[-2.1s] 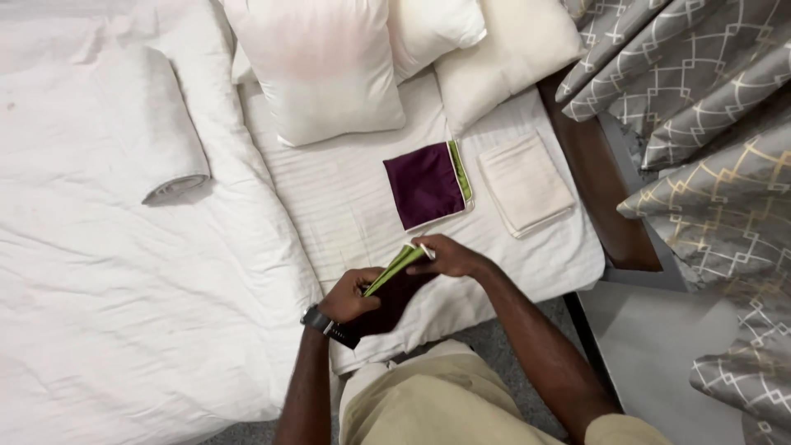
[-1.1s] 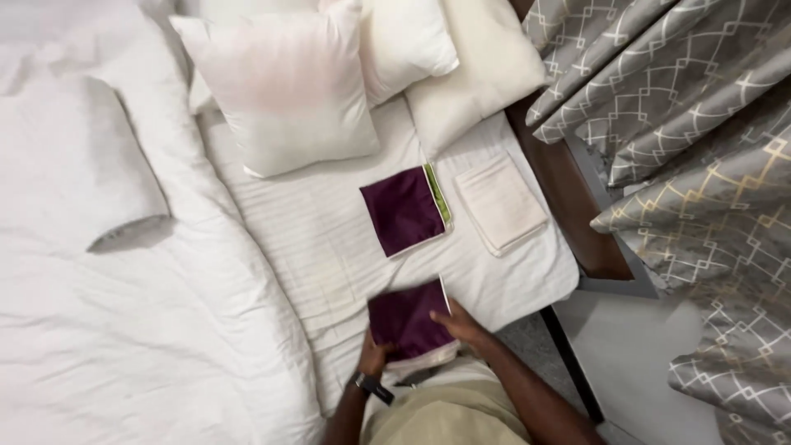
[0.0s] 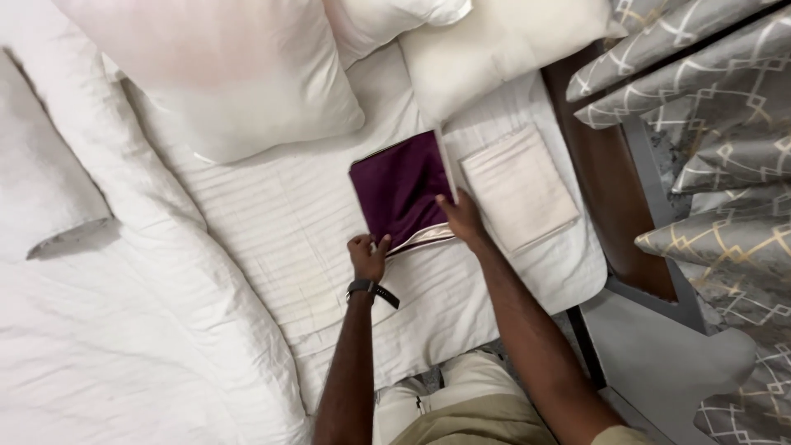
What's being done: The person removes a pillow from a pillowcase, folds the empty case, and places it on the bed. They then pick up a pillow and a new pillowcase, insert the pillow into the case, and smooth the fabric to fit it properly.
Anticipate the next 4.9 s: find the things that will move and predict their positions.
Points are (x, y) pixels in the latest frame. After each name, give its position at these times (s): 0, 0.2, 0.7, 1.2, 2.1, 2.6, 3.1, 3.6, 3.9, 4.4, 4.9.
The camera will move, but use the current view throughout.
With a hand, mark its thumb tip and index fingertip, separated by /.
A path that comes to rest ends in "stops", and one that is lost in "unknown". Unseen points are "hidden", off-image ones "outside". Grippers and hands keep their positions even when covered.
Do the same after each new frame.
purple and green folded cushion cover: (403, 190) (407, 187) (402, 199) (402, 223) (389, 223) (401, 230) (408, 228) (406, 261) (326, 279) (148, 323) (104, 325)
left hand: (389, 237)/(377, 240) (387, 231)/(378, 235) (376, 244)/(356, 228) (385, 277)/(366, 224) (397, 233)/(349, 201) (418, 257)/(365, 205) (418, 256)/(366, 207) (378, 313)/(345, 283) (274, 360)/(235, 337) outside (310, 412)/(240, 419)
right hand: (433, 198)/(440, 200) (435, 193)/(444, 179) (428, 205)/(452, 171) (440, 247)/(450, 206) (366, 226)/(375, 182) (384, 208)/(417, 162) (410, 243)/(443, 203) (416, 288)/(425, 266) (311, 333)/(325, 298) (241, 415)/(239, 373) (482, 359)/(483, 336)

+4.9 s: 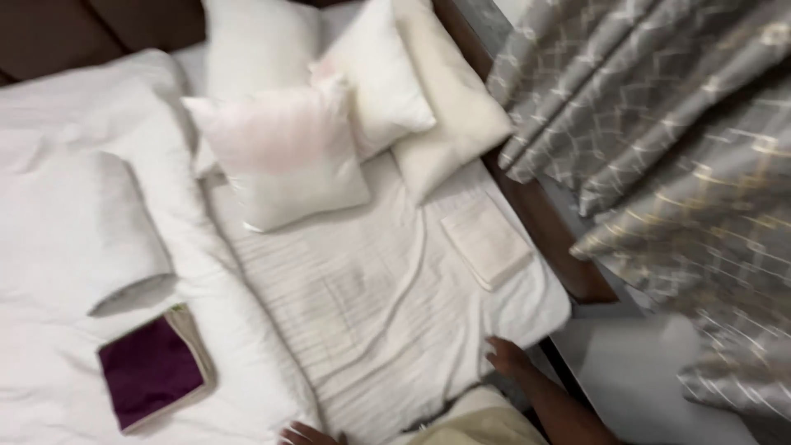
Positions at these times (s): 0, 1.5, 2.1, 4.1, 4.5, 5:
long cream pillow: (451, 117) (451, 117) (451, 117) (444, 85) (478, 188) (456, 226)
left hand: (346, 412)/(288, 409) (465, 374)/(454, 354) (454, 357)/(435, 341) (457, 298)/(415, 282) (451, 278)/(422, 255) (407, 303)/(403, 294)
right hand: (488, 357)/(487, 340) (560, 301)/(561, 301) (577, 311)/(576, 308) (460, 123)/(451, 118) (482, 256)/(466, 239) (554, 210)/(532, 217)

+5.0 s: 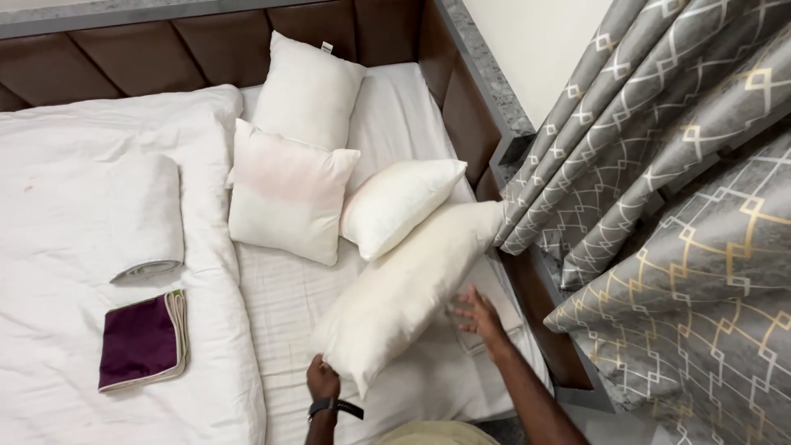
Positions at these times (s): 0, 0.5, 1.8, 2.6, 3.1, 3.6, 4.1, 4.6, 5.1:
long cream pillow: (408, 292) (407, 301) (294, 317) (224, 336) stops
cream striped pillowcase: (488, 315) (488, 315) (488, 315) (488, 315) (469, 278) (472, 283) (466, 287) (390, 274) (346, 340)
left hand: (334, 358)/(334, 348) (388, 384)/(341, 351) (197, 396)/(170, 384) (344, 365)/(333, 339) (363, 355)/(365, 339) (400, 338)/(397, 322) (367, 370)/(368, 355) (346, 314)/(352, 306) (368, 337)/(363, 311)
right hand: (470, 288)/(460, 293) (436, 258)/(445, 264) (362, 347)/(376, 354) (475, 334)/(488, 337) (489, 300)/(493, 309) (480, 309)/(484, 312) (487, 308)/(502, 303) (383, 347)/(382, 334) (377, 309)/(372, 321)

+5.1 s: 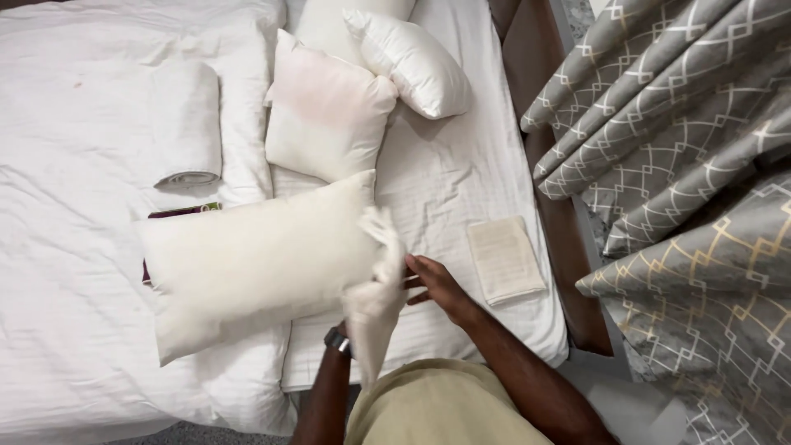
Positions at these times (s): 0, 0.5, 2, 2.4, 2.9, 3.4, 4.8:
long cream pillow: (257, 266) (257, 266) (257, 266) (257, 266) (257, 266) (257, 266) (283, 275)
cream striped pillowcase: (376, 294) (398, 267) (407, 267) (415, 269) (409, 278) (350, 220) (264, 232)
left hand: (395, 286)/(391, 259) (391, 254)/(394, 252) (378, 258)/(365, 243) (418, 261)/(415, 253) (370, 258)/(374, 262) (241, 214)/(224, 194) (305, 326)/(266, 310)
right hand: (408, 259)/(400, 270) (388, 271)/(395, 258) (445, 237)/(444, 235) (425, 267)/(413, 253) (432, 273)/(444, 241) (429, 144)/(433, 127) (389, 271)/(398, 272)

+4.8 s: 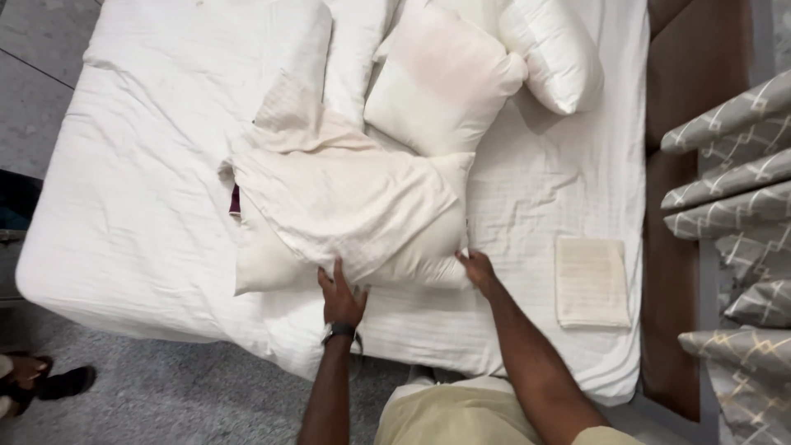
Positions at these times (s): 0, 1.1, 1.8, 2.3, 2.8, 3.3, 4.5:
long cream pillow: (352, 229) (527, 267) (537, 251) (552, 225) (541, 246) (541, 214) (530, 234)
cream striped pillowcase: (340, 188) (340, 188) (350, 173) (350, 161) (334, 156) (322, 153) (328, 147)
left hand: (364, 284)/(332, 258) (376, 256)/(369, 253) (389, 263)/(377, 244) (367, 213)/(367, 215) (352, 175)/(349, 174) (321, 172)/(318, 157) (414, 188)/(430, 170)
right hand: (454, 252)/(460, 255) (478, 315)/(477, 290) (418, 291)/(418, 281) (513, 229)/(509, 223) (465, 265)/(463, 263) (566, 232)/(558, 230) (501, 275)/(499, 270)

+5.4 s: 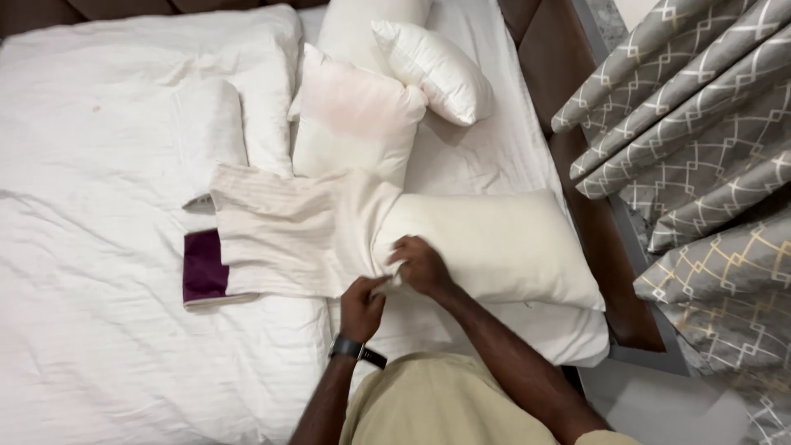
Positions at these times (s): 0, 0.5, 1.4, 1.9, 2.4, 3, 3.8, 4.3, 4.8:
long cream pillow: (484, 250) (478, 264) (470, 264) (470, 265) (468, 264) (442, 213) (395, 230) (380, 241) (386, 231)
cream striped pillowcase: (303, 232) (304, 242) (304, 234) (301, 234) (292, 229) (263, 209) (284, 194) (285, 204) (261, 200)
left hand: (380, 292)/(386, 274) (387, 314)/(377, 297) (402, 290)/(382, 267) (384, 236)/(381, 241) (358, 257)/(345, 229) (306, 171)/(303, 171) (360, 246)/(353, 246) (356, 265)/(337, 234) (330, 243)/(309, 220)
right hand: (412, 263)/(402, 261) (433, 327)/(418, 292) (535, 250)/(560, 233) (548, 243)/(577, 240) (540, 260)/(543, 258) (490, 289)/(497, 270) (467, 258)/(468, 241) (435, 263)/(434, 253) (410, 330)/(405, 321)

